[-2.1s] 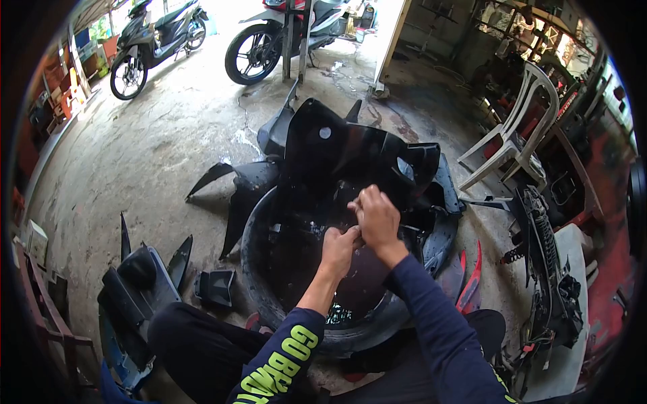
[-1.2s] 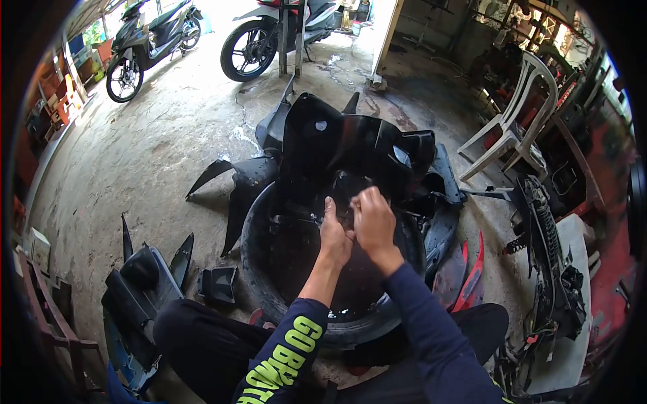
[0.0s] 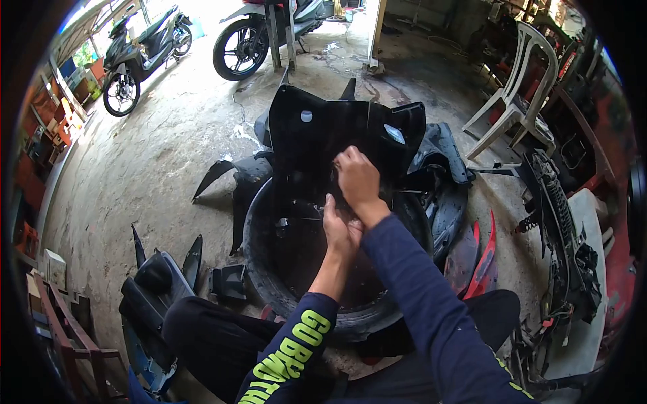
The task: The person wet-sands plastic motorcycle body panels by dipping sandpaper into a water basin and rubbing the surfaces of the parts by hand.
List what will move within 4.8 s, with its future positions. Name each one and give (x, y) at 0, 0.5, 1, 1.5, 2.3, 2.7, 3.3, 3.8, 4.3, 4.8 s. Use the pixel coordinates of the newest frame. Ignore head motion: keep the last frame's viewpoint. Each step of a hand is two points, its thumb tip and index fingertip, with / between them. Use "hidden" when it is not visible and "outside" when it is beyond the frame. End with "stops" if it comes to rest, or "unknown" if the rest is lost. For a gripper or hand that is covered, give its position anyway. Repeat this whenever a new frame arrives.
small dark sandpaper piece: (336, 164) (366, 202) (371, 187) (363, 168) (362, 175) (357, 175) (367, 163) (344, 164) (352, 169) (354, 173)
left hand: (329, 193)/(354, 186) (330, 192)/(353, 183) (335, 194)/(355, 182) (334, 193)/(362, 185) (333, 195)/(364, 191) (330, 195)/(366, 189) (333, 190)/(361, 179) (328, 187)/(354, 176) (330, 190)/(356, 180) (329, 193)/(352, 181)
right hand: (342, 161)/(342, 161) (369, 199)/(370, 195) (373, 187)/(373, 184) (368, 175)/(368, 160) (358, 187)/(370, 172) (353, 189)/(363, 174) (365, 171)/(373, 157) (347, 176)/(349, 158) (354, 182)/(358, 164) (356, 188)/(362, 171)

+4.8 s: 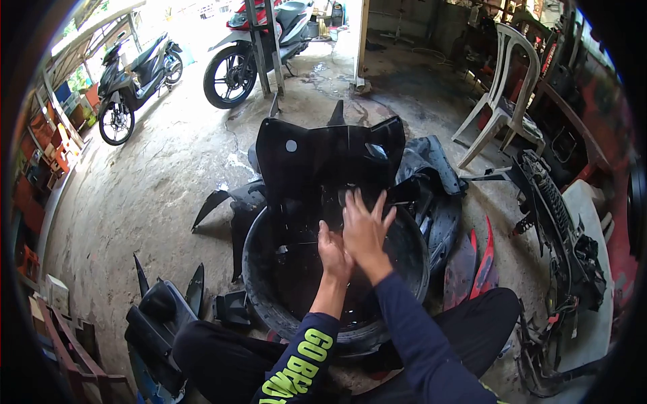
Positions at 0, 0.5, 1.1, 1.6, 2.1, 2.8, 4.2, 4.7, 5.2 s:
small dark sandpaper piece: (345, 197) (332, 218) (349, 213) (343, 215) (345, 210) (384, 250) (369, 227) (378, 273) (378, 256)
left hand: (322, 219)/(344, 206) (315, 217)/(335, 206) (317, 219)/(341, 205) (316, 216)/(337, 205) (318, 220)/(339, 206) (347, 213)/(351, 211) (345, 225)/(353, 226) (333, 223)/(355, 225) (352, 225)/(355, 224)
right hand: (348, 212)/(352, 194) (339, 229)/(336, 212) (350, 223)/(356, 206) (347, 226)/(350, 208) (349, 218)/(352, 204) (391, 247)/(389, 247) (376, 232)/(370, 219) (383, 263)/(379, 257) (383, 257)/(382, 246)

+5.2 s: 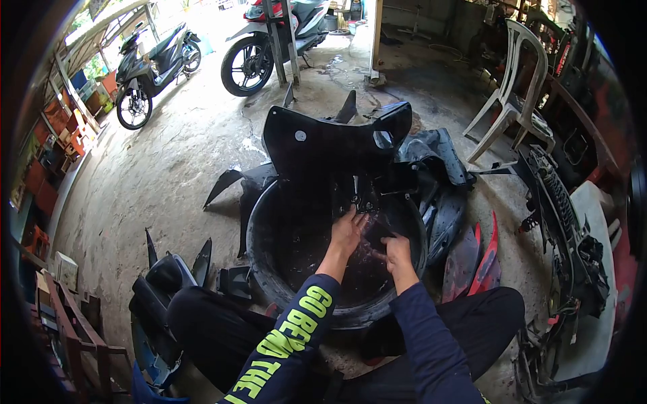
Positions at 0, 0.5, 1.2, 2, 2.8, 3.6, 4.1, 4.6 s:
wide black inner leg shield panel: (339, 157) (337, 158) (332, 159) (353, 99) (423, 132) (429, 149) (424, 124) (424, 124)
small dark sandpaper piece: (377, 236) (369, 223) (353, 234) (367, 159) hidden hidden hidden hidden
left hand: (353, 204)/(356, 203) (347, 201)/(349, 203) (331, 214)/(342, 218) (339, 138)/(340, 142) (383, 158)/(385, 143) (374, 153)/(374, 142) (299, 149)/(296, 142) (253, 191)/(241, 185)
right hand: (381, 237)/(381, 227) (369, 223)/(369, 211) (353, 215)/(353, 208) (365, 140)/(361, 141) (430, 151)/(432, 151) (437, 168)/(441, 173) (369, 142)/(363, 136) (284, 162)/(276, 159)

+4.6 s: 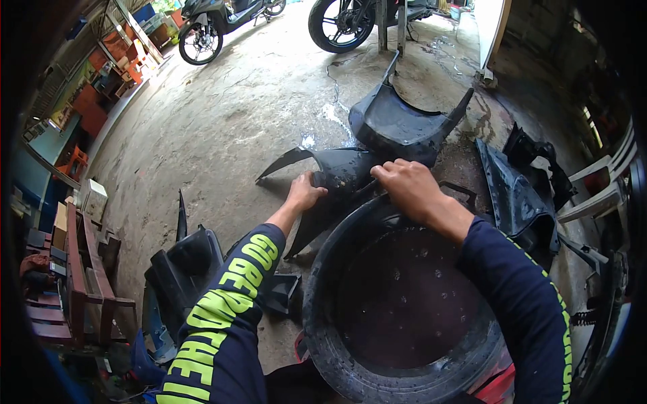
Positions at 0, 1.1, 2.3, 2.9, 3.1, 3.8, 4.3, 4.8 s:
black front fender with pointed tips: (332, 182) (300, 110) (462, 249) (432, 246) (427, 238) (431, 235) (435, 235) (442, 233)
small dark sandpaper piece: hidden hidden hidden hidden hidden hidden (457, 280) (452, 302)
left hand: (328, 190)/(312, 174) (305, 100)/(307, 79) (470, 237)/(467, 189) (413, 264)/(383, 220) (417, 284)/(392, 256) (388, 236)/(379, 233) (417, 251)/(384, 230) (411, 249)/(385, 225)
right hand: (392, 181)/(380, 171) (419, 190)/(408, 178) (506, 277)/(499, 252) (457, 314)/(457, 307) (445, 313)/(448, 306) (452, 293)/(449, 290) (458, 282)/(461, 259) (456, 296)/(455, 278)

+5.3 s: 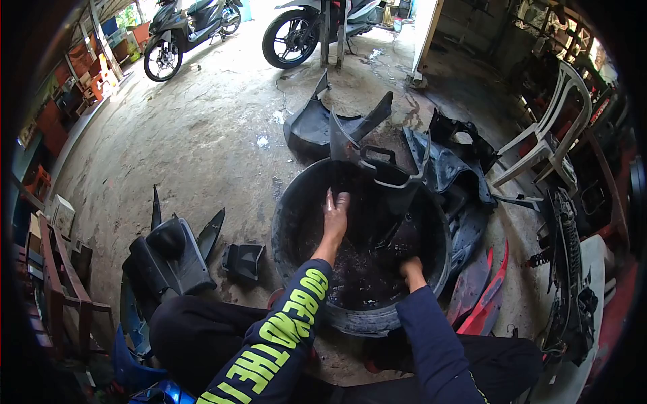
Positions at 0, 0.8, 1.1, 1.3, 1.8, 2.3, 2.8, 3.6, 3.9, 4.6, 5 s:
black front fender with pointed tips: (374, 192) (374, 192) (380, 190) (380, 192) (379, 189) (370, 179) (372, 181) (387, 184) (390, 178) (406, 148) (391, 149)
small dark sandpaper piece: (390, 246) (388, 262) (383, 234) (384, 231) (385, 224) (378, 261) (379, 258) (381, 252) (392, 244) (384, 240) (401, 232)
left hand: (348, 193)/(327, 186) (340, 167)/(334, 175) (343, 175)/(333, 175) (339, 172)/(338, 183) (348, 180)/(334, 188) (330, 186)/(328, 194) (350, 198)/(334, 203) (371, 225)/(374, 231) (381, 226)/(384, 226) (372, 228)/(379, 223) (371, 224)/(379, 216)
right hand: (399, 256)/(397, 251) (390, 252)/(387, 245) (389, 232)/(389, 219) (402, 266)/(401, 261) (391, 218)/(388, 210) (387, 253)/(382, 249) (401, 261)/(399, 260) (395, 255)/(382, 243) (410, 248)/(400, 233) (394, 257)/(391, 238) (402, 250)/(400, 232)

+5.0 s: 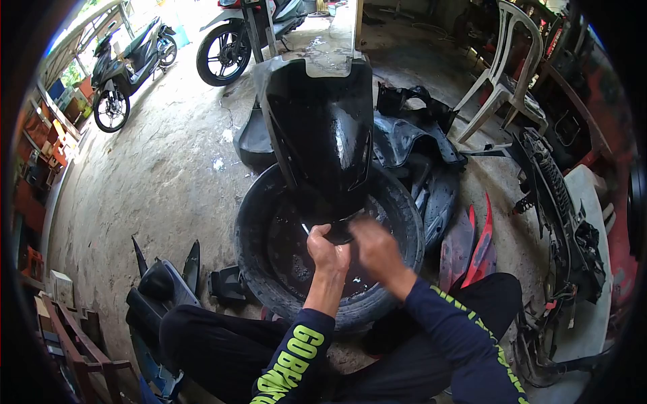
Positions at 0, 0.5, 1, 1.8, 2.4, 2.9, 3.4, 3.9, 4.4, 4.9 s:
black front fender with pointed tips: (323, 141) (321, 139) (324, 137) (313, 132) (314, 133) (310, 131) (308, 133) (304, 134) (301, 144) (309, 176)
small dark sandpaper piece: (354, 222) (341, 229) (335, 231) (349, 207) (329, 225) (329, 228) (335, 226) (349, 208) (343, 214) hidden
left hand: (323, 221)/(330, 211) (325, 224)/(335, 215) (321, 225)/(329, 212) (319, 216)/(327, 205) (313, 221)/(319, 217) (310, 224)/(321, 212) (316, 222)/(329, 210) (313, 220)/(323, 203) (309, 220)/(321, 202) (320, 218)/(343, 212)
right hand: (360, 240)/(353, 222) (353, 242)/(344, 226) (354, 243)/(342, 225) (352, 225)/(341, 208) (343, 241)/(333, 222) (339, 254)/(330, 233) (340, 242)/(331, 225) (355, 227)/(347, 206) (356, 228)/(344, 213) (380, 227)/(364, 219)

